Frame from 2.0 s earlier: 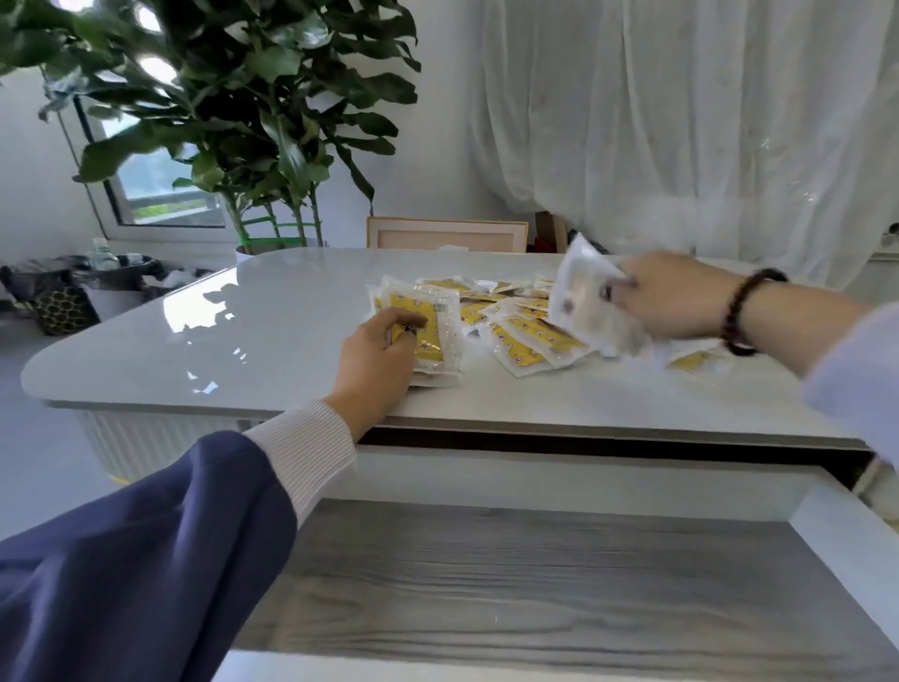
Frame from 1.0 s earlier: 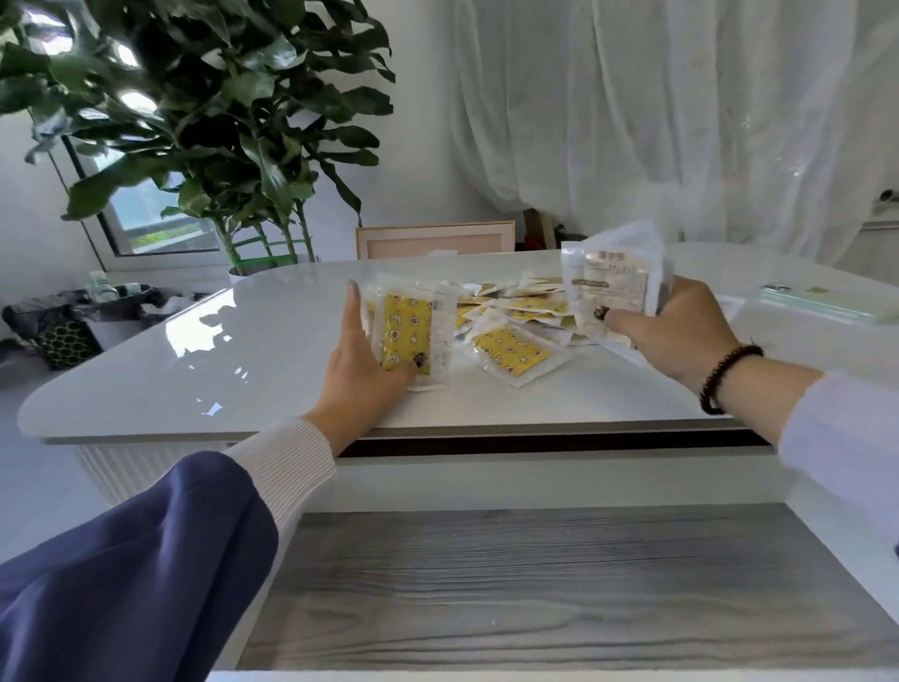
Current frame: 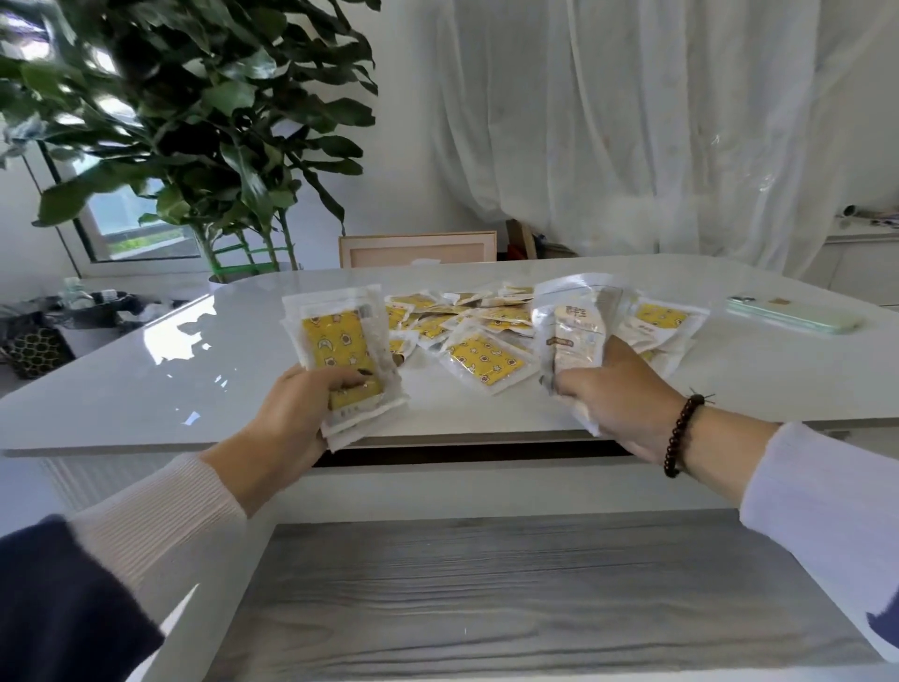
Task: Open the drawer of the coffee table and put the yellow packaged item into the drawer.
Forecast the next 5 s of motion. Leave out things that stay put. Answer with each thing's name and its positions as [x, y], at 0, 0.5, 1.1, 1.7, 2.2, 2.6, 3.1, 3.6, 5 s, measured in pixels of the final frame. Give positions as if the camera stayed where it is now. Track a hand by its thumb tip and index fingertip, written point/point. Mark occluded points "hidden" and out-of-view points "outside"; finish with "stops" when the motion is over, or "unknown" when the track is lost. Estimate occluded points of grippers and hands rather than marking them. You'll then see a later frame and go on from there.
stack of yellow packets: [576, 335] [378, 551] [291, 594] [262, 615] [257, 580] [252, 598] [252, 598] [282, 574] hidden
stack of yellow packets: [343, 360] [264, 461] [199, 457] [192, 461] [173, 450] [299, 466] [333, 508] [376, 563] [385, 573]
left hand: [360, 381]/[368, 361] [289, 481]/[308, 469] [241, 454]/[253, 437] [231, 447]/[237, 431] [197, 432]/[205, 419] [309, 474]/[311, 444] [340, 527]/[352, 495] [267, 618]/[304, 533] [329, 639]/[352, 527]
right hand: [546, 390]/[537, 372] [401, 622]/[403, 592] [303, 566]/[333, 564] [302, 676]/[284, 572] [298, 591]/[305, 559] [388, 516]/[347, 502] [345, 519]/[343, 502] [391, 560]/[397, 549] [430, 575]/[441, 588]

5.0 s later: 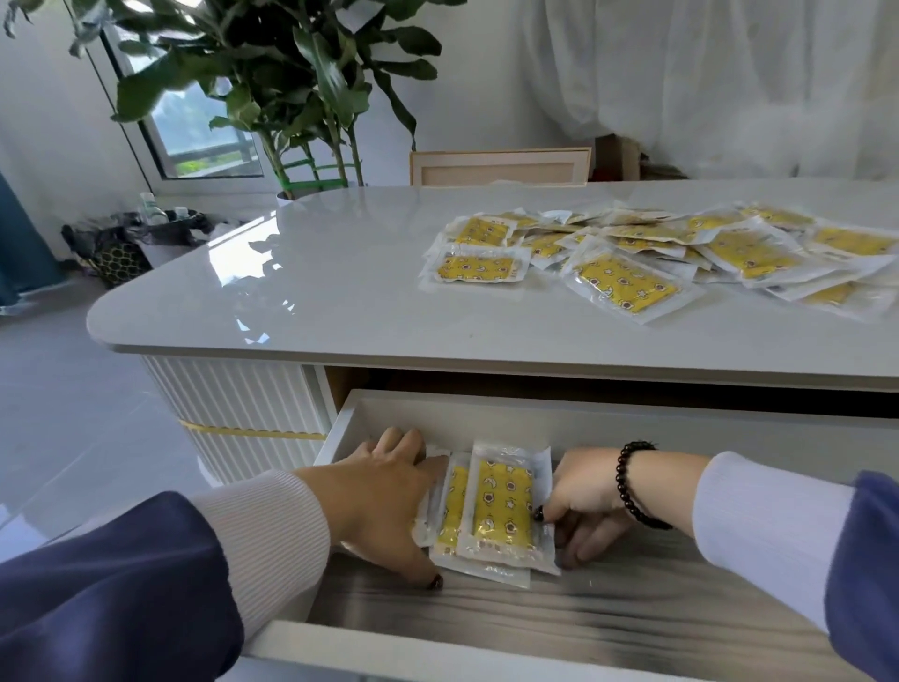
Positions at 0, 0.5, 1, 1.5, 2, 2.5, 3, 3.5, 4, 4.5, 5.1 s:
stack of yellow packets: [499, 509] [487, 508] [505, 513] [520, 518] [496, 510] [511, 495] stops
stack of yellow packets: [625, 281] [625, 281] [625, 281] [625, 281] [625, 281] [625, 281] [633, 279] [618, 262] [615, 273] [624, 272] [624, 253]
left hand: [447, 569]/[458, 457] [464, 558]/[461, 459] [462, 471]/[467, 434] [531, 581]/[508, 473] [475, 565]/[487, 468] [611, 379]/[626, 379] [648, 268]/[575, 258] [646, 284]/[576, 212] [608, 258]/[617, 233] [632, 244]/[604, 236] [627, 253]/[586, 224]
right hand: [545, 516]/[554, 530] [522, 503]/[531, 504] [619, 526]/[636, 530] [702, 580]/[719, 606] [709, 565]/[709, 586] [712, 364]/[700, 369] [766, 263]/[764, 247] [741, 280]/[760, 261] [801, 251]/[779, 214] [715, 294]/[671, 266] [716, 284]/[658, 257]

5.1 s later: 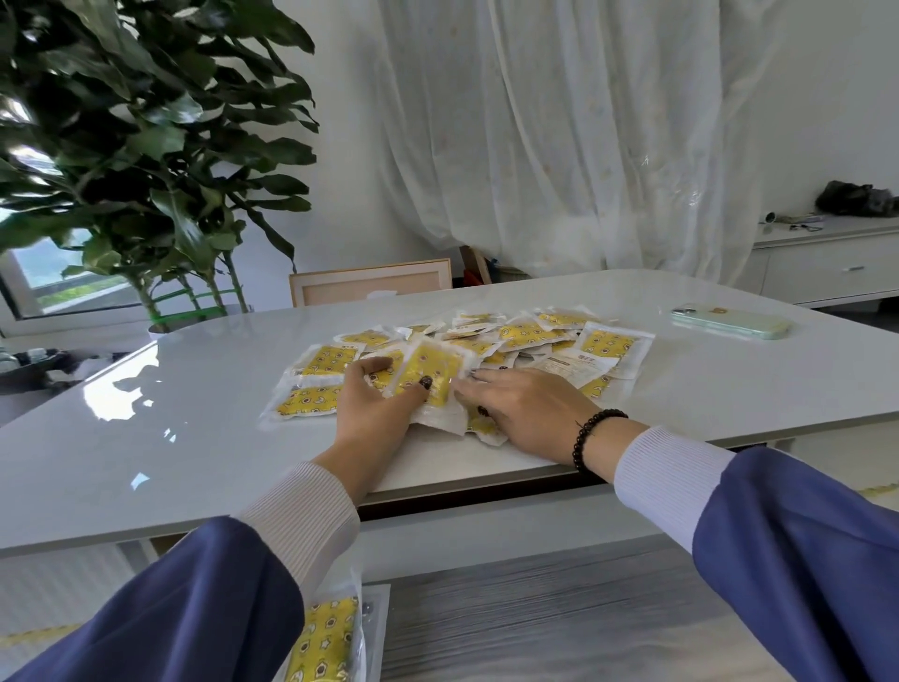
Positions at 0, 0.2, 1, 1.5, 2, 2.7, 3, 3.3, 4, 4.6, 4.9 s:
stack of yellow packets: hidden hidden [567, 371] [540, 372] [516, 355] [488, 398] [483, 400] [508, 402] [478, 423] [478, 618] [439, 626]
stack of yellow packets: [426, 377] [398, 370] [445, 375] [408, 379] [386, 373] [397, 386] [403, 384] [415, 378] [369, 367] [326, 527] [302, 542]
left hand: [425, 379]/[392, 356] [384, 374]/[336, 337] [443, 401]/[431, 376] [416, 370]/[378, 362] [393, 367]/[377, 369] [399, 374]/[378, 382] [409, 376]/[384, 376] [431, 373]/[407, 364] [376, 372]/[367, 365] [316, 521]/[329, 493] [291, 535]/[311, 513]
right hand: [493, 395]/[451, 378] [459, 428]/[460, 367] [475, 426]/[475, 356] [518, 388]/[557, 368] [533, 353]/[530, 321] [491, 396]/[511, 396] [481, 404]/[469, 371] [481, 411]/[498, 362] [457, 416]/[482, 386] [437, 609]/[456, 598] [395, 608]/[439, 585]

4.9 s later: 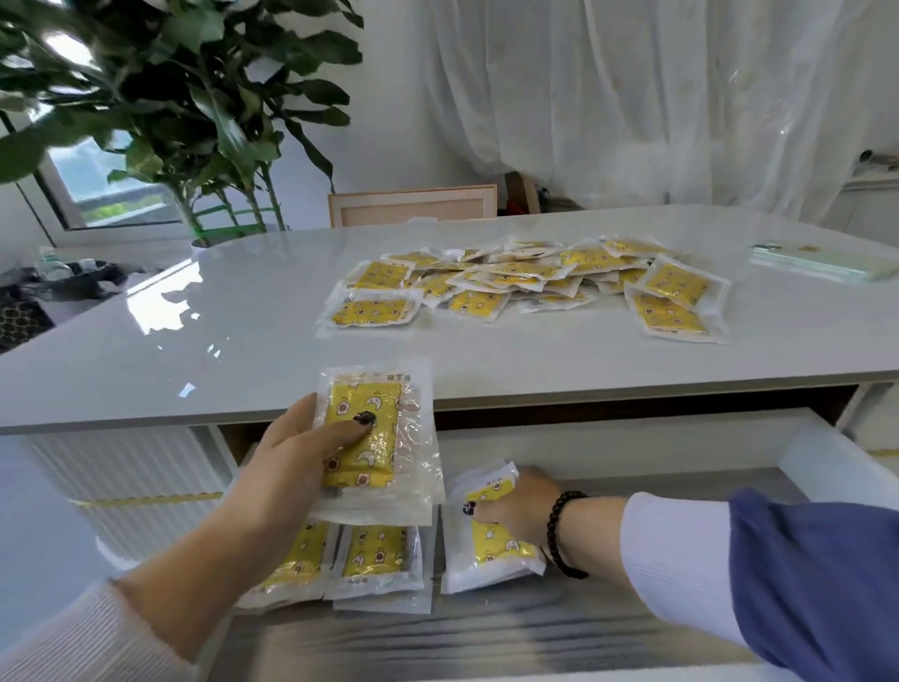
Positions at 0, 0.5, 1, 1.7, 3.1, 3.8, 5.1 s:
stack of yellow packets: [492, 530] [476, 543] [475, 549] [449, 544] [477, 541] [477, 546] [471, 529]
stack of yellow packets: [371, 439] [374, 435] [373, 433] [369, 431] [589, 531] [560, 535] [557, 530]
left hand: [361, 430]/[380, 412] [364, 423]/[380, 407] [363, 420]/[380, 405] [361, 417]/[377, 401] [473, 521]/[483, 515] [475, 529]/[499, 527] [491, 321]/[446, 262]
right hand: [449, 511]/[487, 497] [473, 526]/[506, 513] [453, 503]/[480, 476] [419, 594]/[462, 551] [589, 514]/[584, 494] [567, 498]/[586, 504] [642, 314]/[652, 306]

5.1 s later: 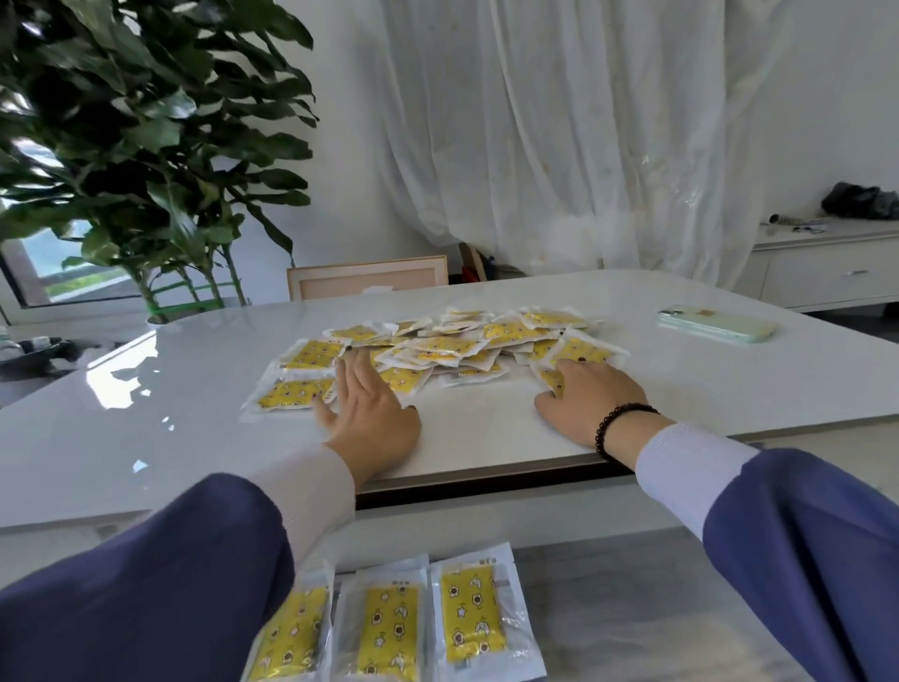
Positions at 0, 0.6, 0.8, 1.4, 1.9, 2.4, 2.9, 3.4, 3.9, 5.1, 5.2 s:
stack of yellow packets: [573, 360] [564, 364] [564, 365] [564, 364] [566, 372] [562, 395] [559, 399] [557, 391] [572, 406] [475, 358] [474, 363]
stack of yellow packets: [292, 394] [322, 387] [350, 406] [415, 363] [452, 360] [432, 361] [438, 373] [442, 377] [365, 417] [385, 366] [397, 380]
left hand: [406, 401]/[363, 346] [350, 393]/[335, 367] [351, 381]/[332, 355] [428, 360]/[413, 361] [455, 348]/[448, 352] [428, 356]/[424, 354] [440, 358]/[425, 362] [444, 365]/[437, 368] [376, 393]/[359, 399] [393, 368]/[376, 334] [405, 389]/[394, 347]
right hand: [544, 388]/[558, 378] [538, 390]/[545, 390] [538, 393]/[553, 401] [536, 391]/[548, 395] [540, 400]/[549, 379] [547, 420]/[558, 385] [545, 427]/[557, 400] [532, 416]/[542, 384] [545, 423]/[562, 370] [470, 365]/[484, 345] [472, 373]/[484, 351]

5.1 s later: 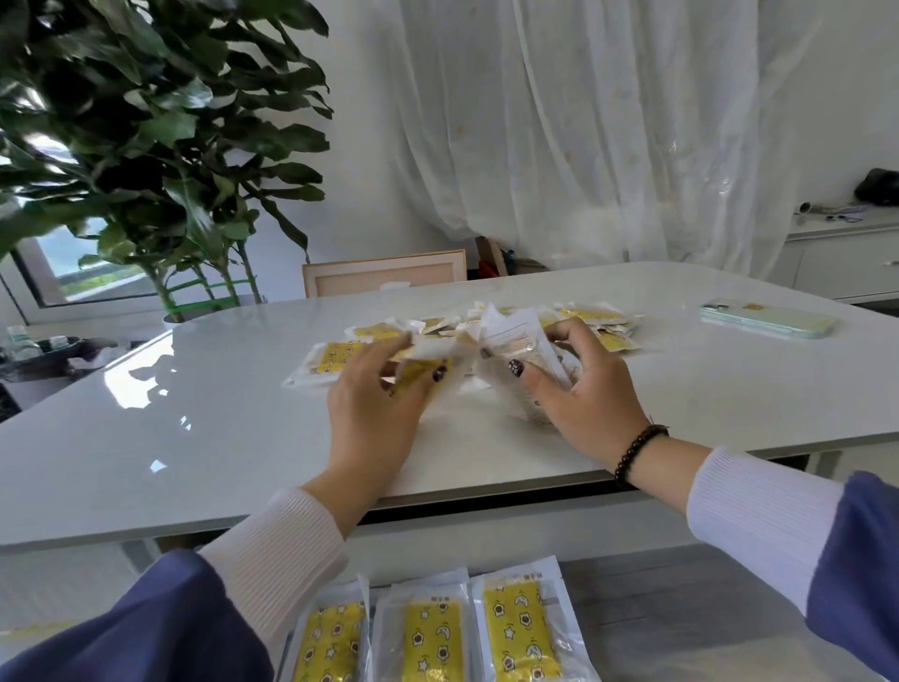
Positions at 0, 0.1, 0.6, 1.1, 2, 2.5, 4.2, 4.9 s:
stack of yellow packets: [523, 357] [521, 362] [533, 398] [571, 347] [581, 362] [574, 370] [642, 627] hidden
stack of yellow packets: [427, 367] [438, 382] [441, 408] [361, 372] [390, 368] [407, 374] [480, 605] hidden
left hand: [433, 369]/[413, 332] [444, 392]/[432, 346] [458, 421]/[427, 401] [402, 374]/[384, 358] [421, 409]/[391, 342] [423, 407]/[401, 344] [487, 603]/[484, 611] unknown
right hand: [518, 366]/[533, 343] [519, 373]/[533, 350] [557, 419]/[523, 368] [559, 368]/[551, 321] [537, 369]/[547, 320] [544, 375]/[536, 343] [606, 608]/[633, 573] unknown

